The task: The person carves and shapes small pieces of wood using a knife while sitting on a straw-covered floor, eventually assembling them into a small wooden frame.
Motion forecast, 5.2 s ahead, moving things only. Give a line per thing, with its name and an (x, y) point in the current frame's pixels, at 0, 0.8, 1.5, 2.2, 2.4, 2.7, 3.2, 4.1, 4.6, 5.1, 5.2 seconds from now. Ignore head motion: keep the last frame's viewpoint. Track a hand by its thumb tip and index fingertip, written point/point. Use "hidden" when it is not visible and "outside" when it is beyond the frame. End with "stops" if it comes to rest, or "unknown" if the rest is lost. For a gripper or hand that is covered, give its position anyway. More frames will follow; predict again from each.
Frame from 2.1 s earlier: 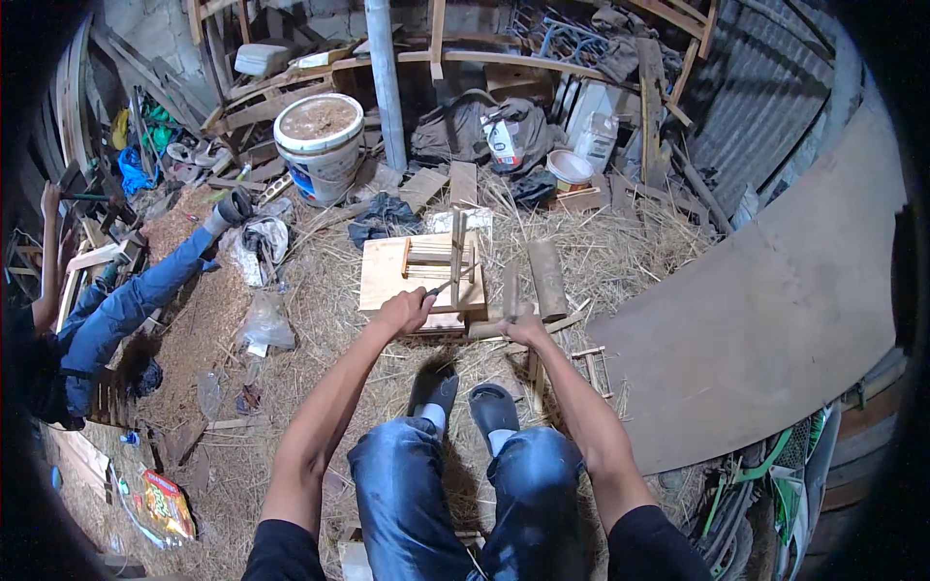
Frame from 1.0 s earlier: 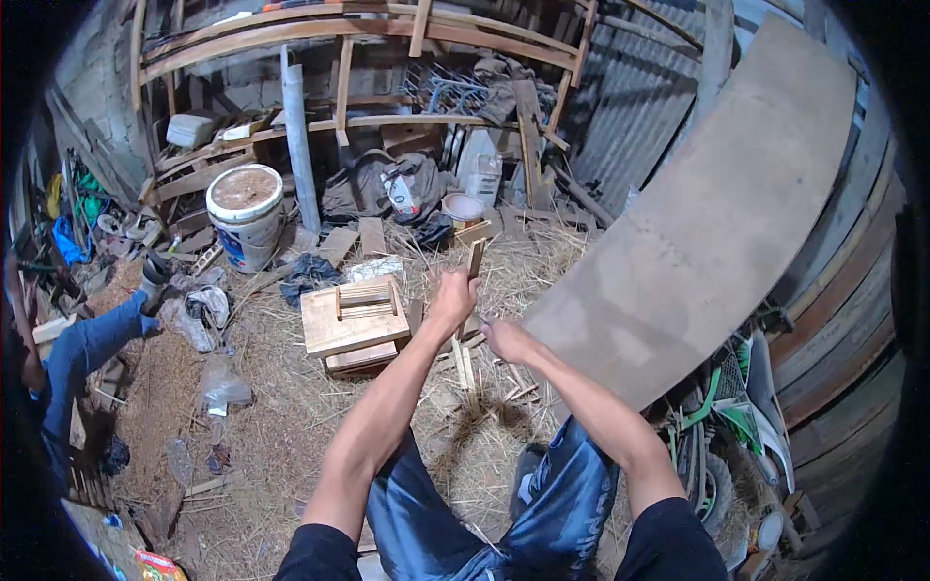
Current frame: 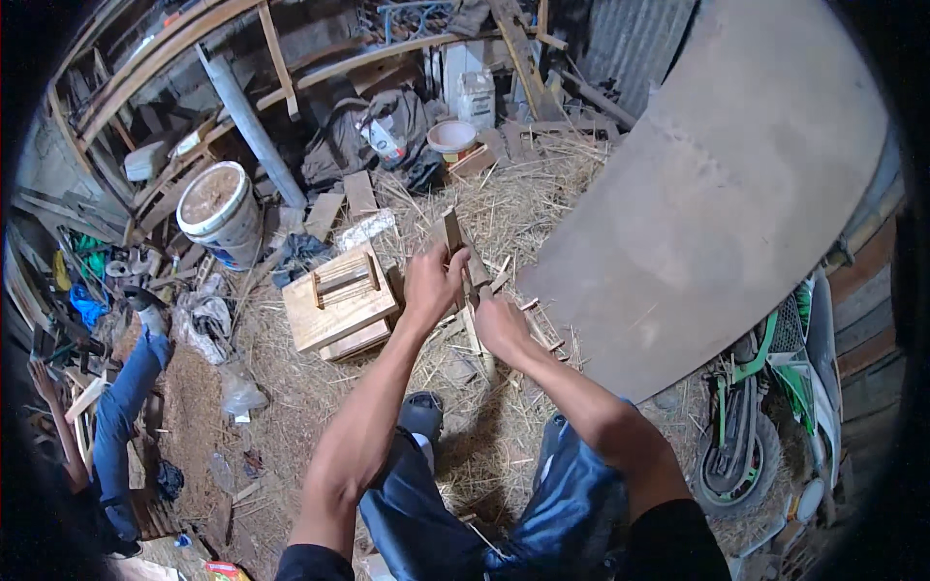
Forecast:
knife with dark handle: (475, 288) (506, 280) (496, 298) (554, 269) (568, 281) (524, 287) (542, 282) (647, 256) (631, 238) (618, 262) (580, 278)
long thin wooden strip: (458, 254) (438, 269) (469, 285) (540, 240) (534, 233) (570, 225) (583, 240) (550, 255) (580, 260) (576, 246) (575, 245)
left hand: (461, 253)/(451, 259) (459, 282)/(460, 289) (438, 297)/(438, 305) (530, 305)/(533, 308) (537, 299)/(542, 299) (552, 301)/(553, 303) (560, 303)/(558, 311) (531, 326)/(529, 340) (534, 319)/(536, 333) (539, 304)/(554, 314) (537, 304)/(552, 313)
right hand: (484, 314)/(486, 311) (504, 309)/(511, 316) (485, 309)/(488, 308) (542, 278)/(539, 279) (554, 283)/(561, 280) (542, 299)/(552, 294) (582, 277)/(582, 281) (649, 279)/(655, 284) (596, 246)/(573, 249) (589, 258)/(580, 276) (572, 276)/(580, 287)

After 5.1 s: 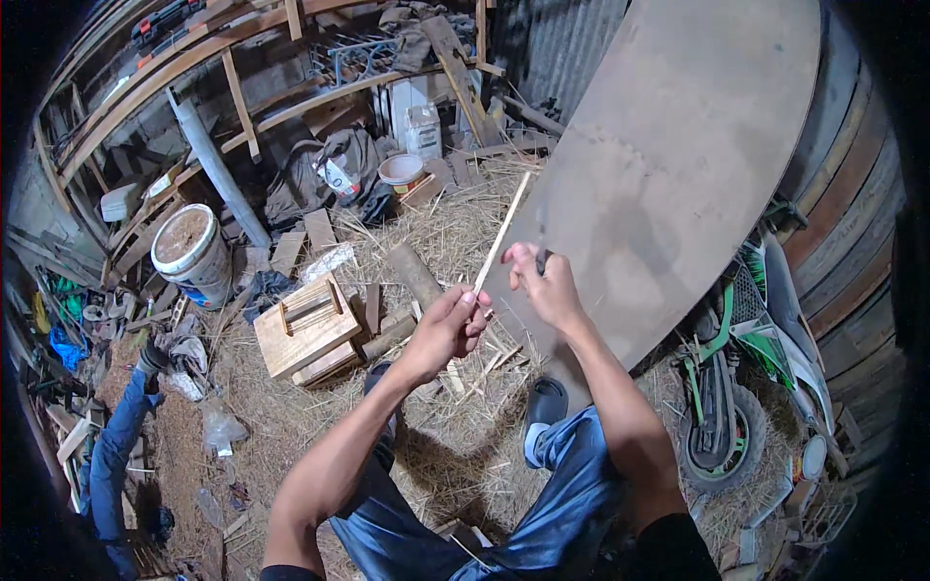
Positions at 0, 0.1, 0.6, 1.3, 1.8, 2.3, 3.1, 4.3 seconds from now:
knife with dark handle: (542, 250) (511, 269) (479, 290) (514, 253) (473, 292) (482, 281) (492, 278) hidden
left hand: (474, 293)/(490, 302) (472, 293)/(488, 302) (485, 303)/(489, 307) (484, 285)/(487, 298) (490, 302)/(488, 303) (484, 294)/(484, 295) (485, 290)/(501, 296) (500, 308)/(503, 322)
right hand: (514, 249)/(510, 268) (503, 268)/(513, 279) (507, 283)/(515, 286) (520, 271)/(524, 270) (503, 295)/(506, 295) (508, 282)/(512, 282) (504, 283)/(505, 280) (561, 263)/(562, 268)

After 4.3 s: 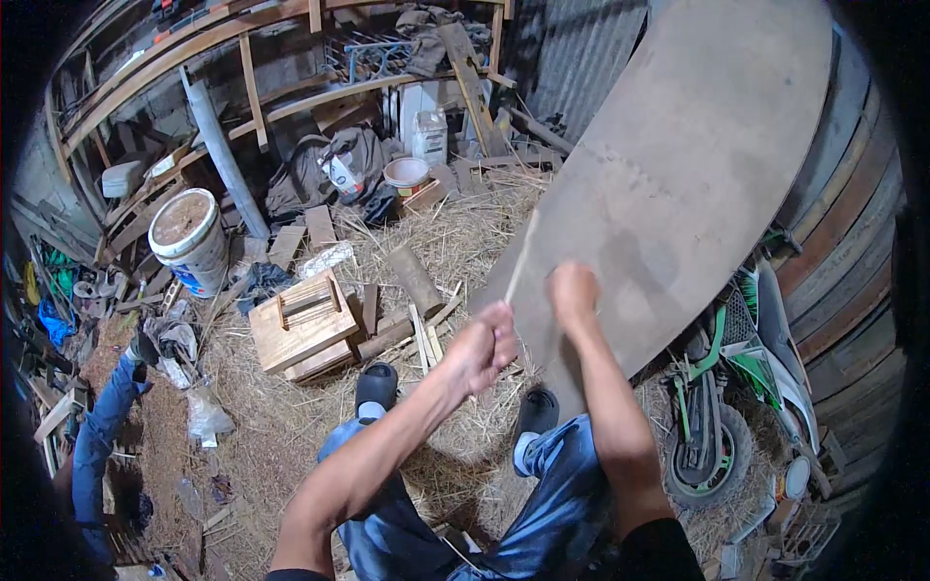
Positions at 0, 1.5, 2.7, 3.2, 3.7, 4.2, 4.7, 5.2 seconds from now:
knife with dark handle: hidden (516, 270) (582, 242) (551, 250) (530, 252) (505, 259) (515, 251) (530, 236)
long thin wooden strip: (520, 261) (524, 260) (512, 276) (496, 302) (485, 304) (485, 322) (491, 317) (502, 307)
short thin wooden stick: hidden hidden hidden hidden (491, 270) (484, 269) (488, 264) (483, 249)
left hand: (510, 315)/(513, 329) (504, 296)/(493, 302) (483, 312)/(472, 313) (500, 306)/(488, 294) (490, 302)/(484, 295) (492, 298)/(486, 294) (493, 291)/(484, 286) (490, 276)/(488, 275)
right hand: (567, 277)/(567, 281) (540, 279)/(540, 282) (563, 254)/(555, 267) (517, 268)/(515, 274) (501, 275)/(500, 280) (496, 272)/(506, 274) (501, 271)/(510, 271) (512, 260)/(522, 264)

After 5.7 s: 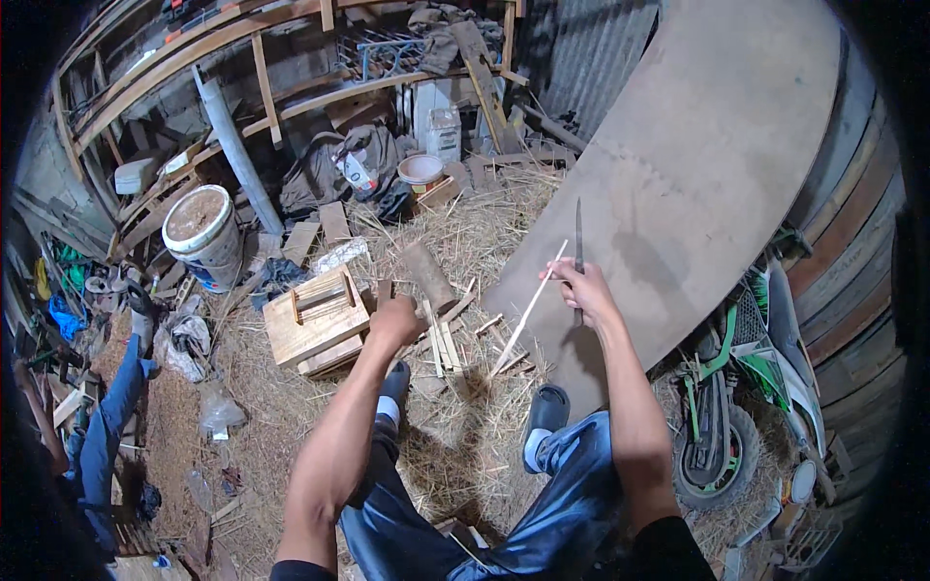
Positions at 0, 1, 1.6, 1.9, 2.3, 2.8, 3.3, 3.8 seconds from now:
knife with dark handle: (578, 250) (555, 248) (526, 288) (555, 249) (490, 287) (518, 278) (591, 261) (486, 284)
long thin wooden strip: (530, 308) (496, 284) (481, 301) (495, 270) (518, 268) (523, 275) (502, 275) (510, 262)
left hand: (432, 309)/(417, 302) (495, 301)/(493, 297) (469, 312)/(458, 305) (473, 298)/(470, 295) (503, 300)/(499, 301) (504, 306)/(503, 308) (484, 305)/(484, 316) (495, 294)/(492, 302)
right hand: (558, 264)/(553, 269) (529, 261)/(524, 261) (523, 293)/(519, 285) (548, 259)/(541, 251) (520, 298)/(525, 297) (547, 281)/(549, 283) (594, 282)/(601, 286) (527, 280)/(530, 284)

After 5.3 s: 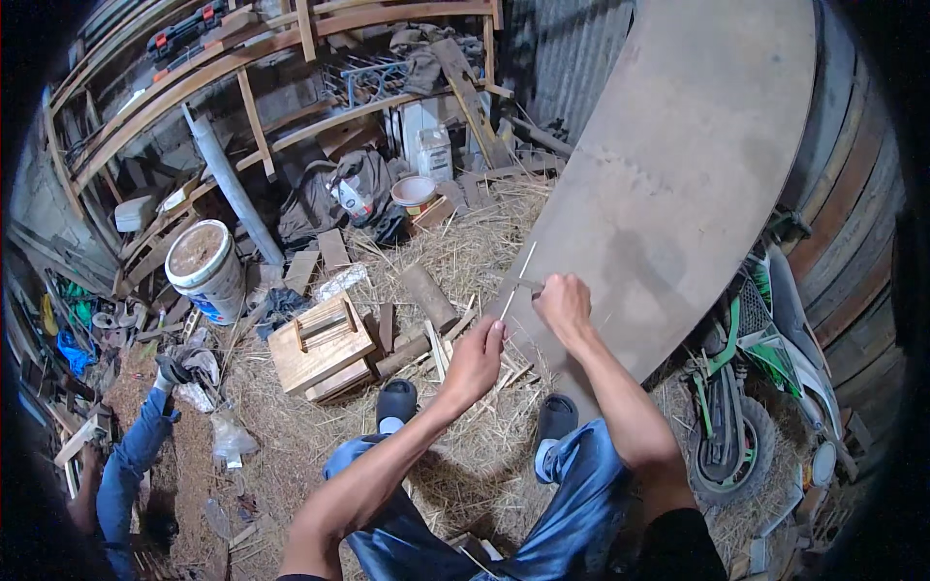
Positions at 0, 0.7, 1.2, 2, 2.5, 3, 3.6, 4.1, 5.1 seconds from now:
knife with dark handle: (526, 285) (559, 264) (530, 286) (579, 275) (499, 311) (564, 268) (500, 307) (521, 283) (504, 306)
long thin wooden strip: (514, 289) (509, 282) (530, 299) (533, 302) (523, 282) (527, 300) (515, 274) (517, 284) (508, 289)
left hand: (494, 323)/(495, 337) (494, 316)/(501, 326) (514, 328)/(520, 343) (518, 335)/(526, 350) (506, 317)/(510, 337) (519, 327)/(522, 345) (499, 310)/(504, 329) stops
right hand: (537, 293)/(538, 293) (562, 283)/(568, 284) (542, 292)/(543, 294) (580, 283)/(584, 289) (516, 307)/(528, 309) (580, 279)/(580, 283) (510, 307)/(517, 310) (545, 285)/(545, 290) (535, 291)/(535, 294)

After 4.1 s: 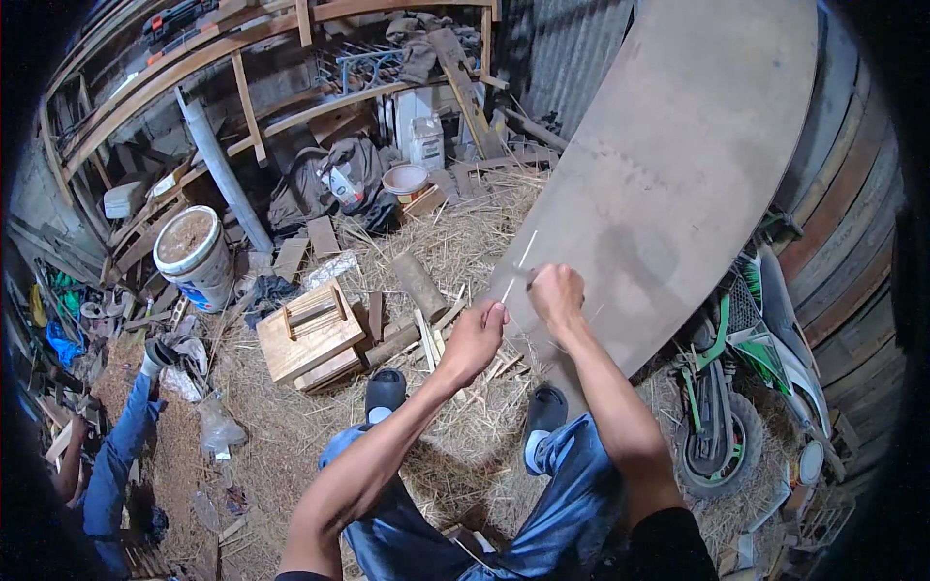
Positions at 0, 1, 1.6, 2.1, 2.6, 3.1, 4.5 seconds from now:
knife with dark handle: (519, 273) (501, 296) (499, 285) (567, 245) (479, 292) (570, 247) (501, 283)
long thin wooden strip: (516, 273) (507, 278) (510, 263) (526, 282) (507, 265) (499, 266) (521, 260)
left hand: (501, 307)/(502, 326) (495, 305)/(496, 324) (489, 296)/(490, 317) (500, 314)/(500, 333) (490, 298)/(491, 310) (486, 299)/(485, 313) (500, 295)/(499, 313)
right hand: (542, 276)/(542, 280) (533, 282)/(532, 284) (517, 288)/(516, 290) (573, 264)/(576, 268) (509, 296)/(518, 296) (575, 271)/(577, 276) (520, 279)/(523, 284)

